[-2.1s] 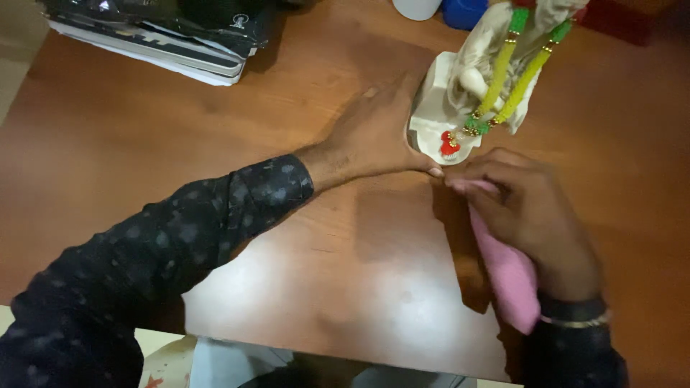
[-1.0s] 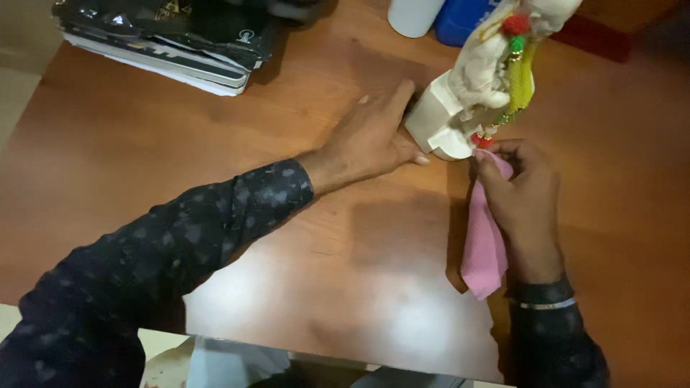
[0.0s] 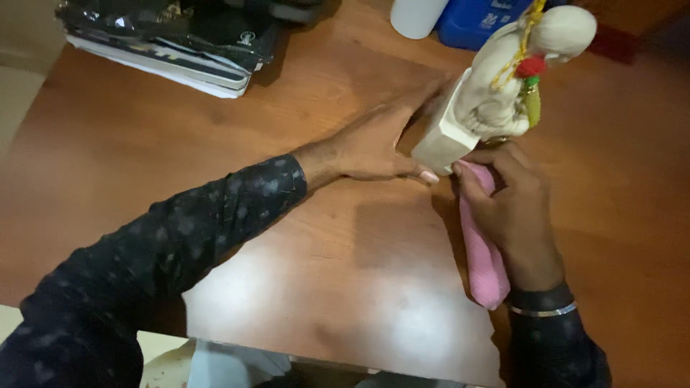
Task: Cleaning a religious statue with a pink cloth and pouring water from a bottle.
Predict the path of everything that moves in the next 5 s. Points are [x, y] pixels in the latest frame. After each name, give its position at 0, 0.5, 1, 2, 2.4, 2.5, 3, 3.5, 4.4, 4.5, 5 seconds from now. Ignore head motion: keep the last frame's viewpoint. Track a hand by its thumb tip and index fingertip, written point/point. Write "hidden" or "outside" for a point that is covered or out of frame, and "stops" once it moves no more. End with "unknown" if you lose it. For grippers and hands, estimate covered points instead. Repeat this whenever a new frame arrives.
white garlanded statue: [491, 97] [485, 104] [483, 107] [479, 119] [475, 113] [477, 115] [468, 101] [471, 99] [463, 100] [464, 103] [468, 104]
pink cloth: [482, 242] [489, 249] [493, 244] [491, 259] [489, 251] [490, 257] [469, 246] [480, 245] [478, 235] [479, 234] [488, 234]
left hand: [434, 185]/[446, 74] [426, 200]/[453, 84] [422, 194]/[456, 88] [430, 193]/[441, 101] [434, 189]/[447, 93] [434, 191]/[445, 93] [443, 174]/[442, 83] [438, 174]/[440, 77] [437, 172]/[437, 81] [436, 172]/[438, 81] [440, 181]/[442, 74]
right hand: [459, 168]/[468, 157] [458, 180]/[462, 164] [482, 162]/[492, 149] [461, 185]/[465, 171] [465, 181]/[470, 167] [460, 188]/[464, 171] [453, 171]/[458, 166] [462, 165]/[464, 157] [472, 156]/[481, 146] [473, 156]/[482, 143] [479, 158]/[498, 147]

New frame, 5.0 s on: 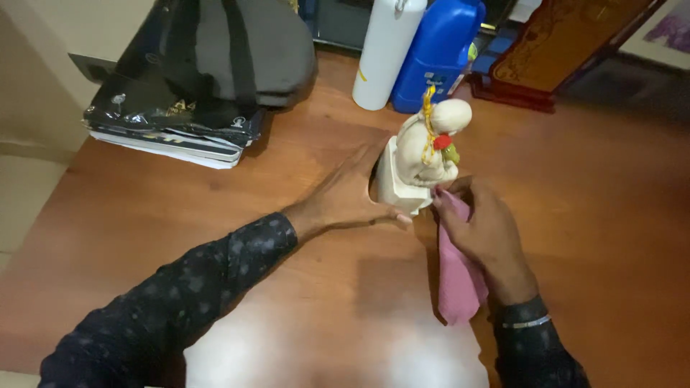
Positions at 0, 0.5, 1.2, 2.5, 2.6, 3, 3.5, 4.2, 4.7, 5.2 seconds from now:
pink cloth: [457, 266] [452, 255] [447, 260] [440, 262] [444, 260] [442, 261] [434, 264] [452, 247] [442, 251] [435, 238]
left hand: [406, 225]/[396, 138] [404, 211]/[371, 159] [403, 205]/[395, 147] [404, 215]/[381, 159] [406, 215]/[386, 157] [407, 215]/[385, 154] [406, 210]/[378, 158] [381, 189]/[367, 183] [412, 238]/[412, 226] [406, 219]/[405, 200]
right hand: [438, 201]/[453, 190] [450, 193]/[459, 179] [424, 207]/[451, 184] [432, 200]/[455, 186] [431, 199]/[456, 183] [432, 199]/[449, 174] [434, 199]/[442, 192] [489, 182]/[478, 176] [471, 194]/[475, 180] [455, 196]/[493, 186]

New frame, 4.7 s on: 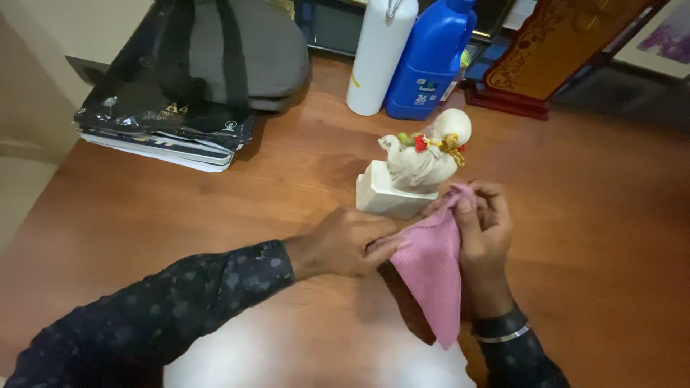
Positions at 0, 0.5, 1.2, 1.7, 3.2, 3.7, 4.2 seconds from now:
pink cloth: [433, 259] [427, 245] [408, 251] [421, 252] [493, 223] stops
white water bottle: [379, 55] [379, 55] [379, 55] [379, 55] [381, 60] [382, 58] [350, 87]
black bottle cap with clip: hidden hidden outside outside outside outside [375, 2]
left hand: [401, 247]/[402, 235] [396, 228]/[395, 208] [382, 209]/[383, 201] [388, 231]/[390, 222] outside outside outside
right hand: [461, 202]/[465, 188] [444, 205]/[480, 196] [418, 222]/[430, 214] [375, 262]/[379, 233] [443, 200]/[453, 181] stops

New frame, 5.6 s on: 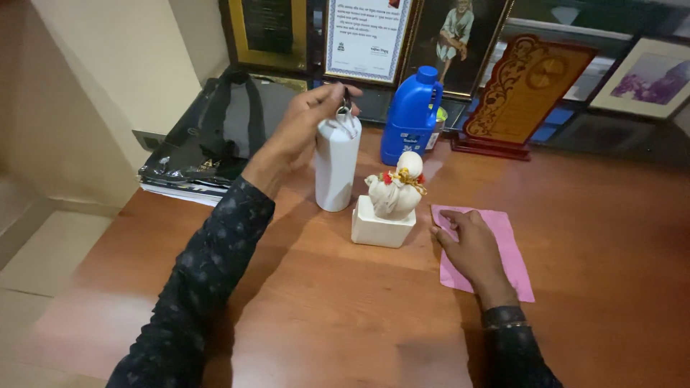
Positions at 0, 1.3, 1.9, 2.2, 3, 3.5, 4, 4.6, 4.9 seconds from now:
white water bottle: [336, 162] [322, 168] [316, 367] [340, 321] [353, 279] [352, 277] [354, 273] [358, 273] [358, 269]
black bottle cap with clip: [344, 100] [324, 110] [318, 303] [333, 263] [333, 242] [344, 235] [341, 234] [344, 240] [328, 232]
left hand: [339, 89]/[356, 94] [324, 94]/[338, 106] [343, 335]/[328, 343] [368, 283]/[383, 292] [366, 237]/[365, 228] [364, 254]/[373, 196] [352, 237]/[359, 213] [354, 234]/[344, 221] [355, 219]/[327, 219]
right hand: [434, 231]/[444, 213] [434, 221]/[459, 199] [325, 369]/[313, 284] [334, 353]/[331, 284] [319, 298]/[359, 246] [322, 299]/[366, 235] [331, 300]/[365, 238] [333, 299]/[363, 244] [334, 296]/[369, 240]

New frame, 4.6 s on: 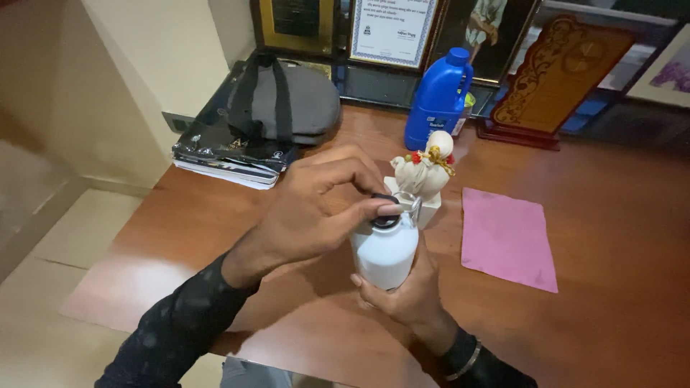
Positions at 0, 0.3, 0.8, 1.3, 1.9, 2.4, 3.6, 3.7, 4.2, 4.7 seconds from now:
white water bottle: [385, 251] [385, 247] [387, 246] [410, 243] [569, 226] [592, 239] [583, 255] [582, 255] [597, 258] [606, 259]
black bottle cap with clip: [384, 211] [369, 203] [385, 206] [351, 161] [400, 244] [433, 301] [422, 278] stops
left hand: [387, 210]/[377, 197] [387, 196]/[360, 195] [373, 208]/[399, 186] [343, 144]/[352, 141] [434, 333]/[439, 326] [437, 314]/[437, 308] [427, 273]/[422, 271] stops
right hand: [357, 276]/[388, 225] [358, 273]/[394, 221] [358, 268]/[395, 219] [381, 266]/[414, 214] [524, 240]/[567, 214] [577, 262]/[612, 229] [559, 263]/[587, 235] [558, 267]/[588, 234] [572, 270]/[607, 242] [584, 271]/[617, 245]

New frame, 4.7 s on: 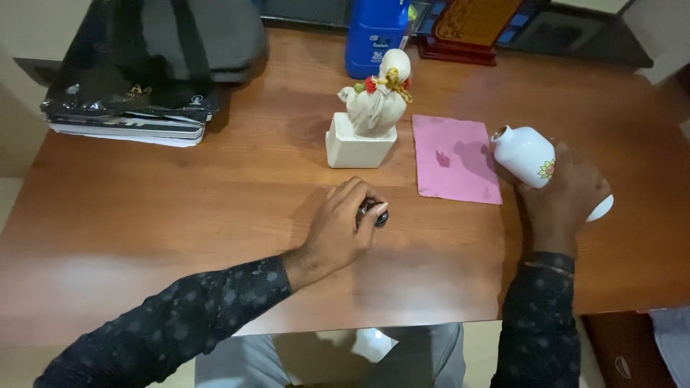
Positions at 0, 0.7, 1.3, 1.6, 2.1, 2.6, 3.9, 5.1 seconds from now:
white water bottle: [541, 166] [542, 164] [545, 156] [539, 162] [533, 164] [565, 148] [426, 266] [381, 252]
black bottle cap with clip: [375, 214] [376, 211] [379, 207] [380, 210] [380, 209] [382, 206] [436, 231] [423, 209]
left hand: [382, 208]/[377, 205] [381, 206]/[378, 203] [380, 204]/[380, 199] [380, 203]/[379, 198] [380, 205]/[379, 200] [380, 204]/[380, 195] [450, 245]/[432, 204] [439, 227]/[440, 206]
right hand: [521, 180]/[552, 151] [523, 181]/[554, 148] [520, 167]/[569, 139] [518, 172]/[553, 146] [515, 177]/[545, 151] [530, 175]/[579, 145] [377, 290]/[420, 228] [348, 274]/[375, 229]

